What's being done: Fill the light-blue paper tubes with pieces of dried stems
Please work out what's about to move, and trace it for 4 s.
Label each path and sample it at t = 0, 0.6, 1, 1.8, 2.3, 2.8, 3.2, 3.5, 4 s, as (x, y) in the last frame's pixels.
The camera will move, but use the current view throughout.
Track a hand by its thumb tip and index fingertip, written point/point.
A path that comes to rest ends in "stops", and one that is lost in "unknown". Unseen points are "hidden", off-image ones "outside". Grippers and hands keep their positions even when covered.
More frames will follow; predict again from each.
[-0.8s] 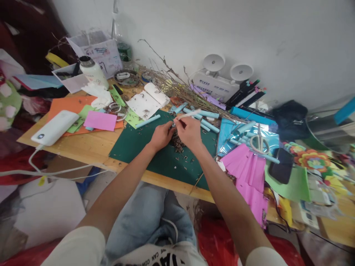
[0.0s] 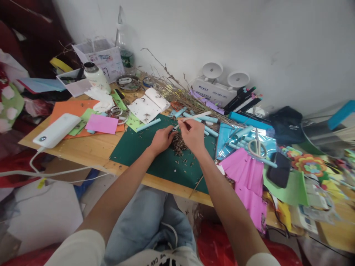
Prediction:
light-blue paper tube: (174, 129) (175, 129) (174, 129) (174, 129) (174, 128) (175, 130) (174, 130) (173, 130) (167, 124)
thin white stick: (194, 117) (196, 116) (188, 120) (185, 120) (187, 121) (197, 118) (215, 125) (198, 151) (196, 156)
left hand: (176, 131)/(174, 134) (176, 131)/(174, 134) (175, 132)/(175, 133) (176, 131)/(175, 134) (176, 132)/(175, 134) (177, 132)/(175, 134) (177, 132)/(174, 134) (175, 133)/(175, 132) (170, 126)/(168, 120)
right hand: (179, 121)/(177, 125) (178, 122)/(176, 124) (177, 123)/(175, 126) (178, 122)/(177, 127) (178, 122)/(176, 126) (178, 122)/(176, 125) (200, 133)/(201, 142) (194, 153)/(198, 162) (193, 141)/(191, 136)

